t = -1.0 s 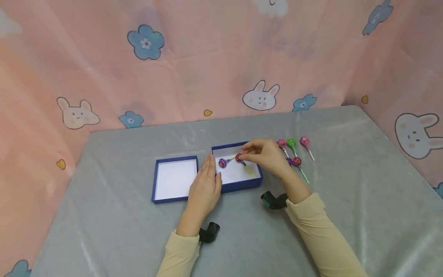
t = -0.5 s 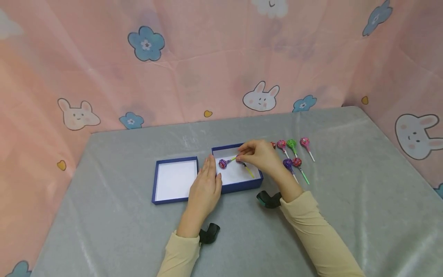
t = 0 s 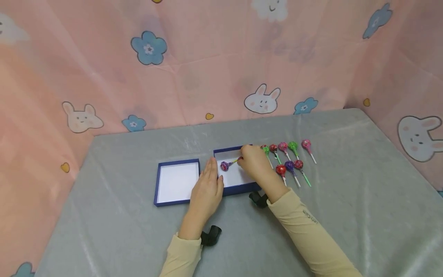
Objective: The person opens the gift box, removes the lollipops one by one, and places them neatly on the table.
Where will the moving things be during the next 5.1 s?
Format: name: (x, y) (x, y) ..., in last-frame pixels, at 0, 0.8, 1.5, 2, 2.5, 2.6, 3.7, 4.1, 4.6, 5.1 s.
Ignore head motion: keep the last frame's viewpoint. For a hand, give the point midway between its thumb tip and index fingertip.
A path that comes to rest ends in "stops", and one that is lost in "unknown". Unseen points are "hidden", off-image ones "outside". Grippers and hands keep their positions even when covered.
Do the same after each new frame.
dark red lollipop with yellow stick: (240, 163) (235, 162) (234, 163) (242, 159) (255, 158) (256, 157) (291, 146) (308, 148) (309, 157) (308, 161)
right hand: (246, 161) (236, 163) (239, 161) (247, 157) (261, 157) (262, 156) (297, 144) (311, 147) (313, 154) (312, 158)

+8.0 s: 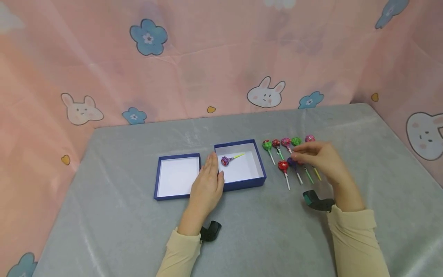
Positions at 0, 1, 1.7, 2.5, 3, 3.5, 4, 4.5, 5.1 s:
purple lollipop with yellow stick: (228, 160) (228, 160) (228, 160) (225, 161) (225, 163) (225, 165) (229, 162) (239, 152) (268, 139)
right hand: (298, 152) (269, 158) (244, 158) (231, 159) (231, 163) (231, 167) (233, 161) (242, 153) (276, 140)

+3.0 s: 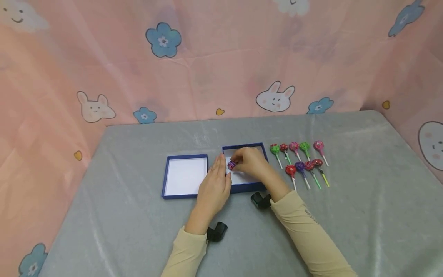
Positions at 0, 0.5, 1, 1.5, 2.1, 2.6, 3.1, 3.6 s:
purple lollipop with yellow stick: (233, 165) (233, 167) (237, 164) (248, 154) (277, 142) (335, 153) (329, 164) hidden
right hand: (239, 165) (238, 169) (241, 163) (251, 155) (285, 144) (338, 149) (334, 159) unknown

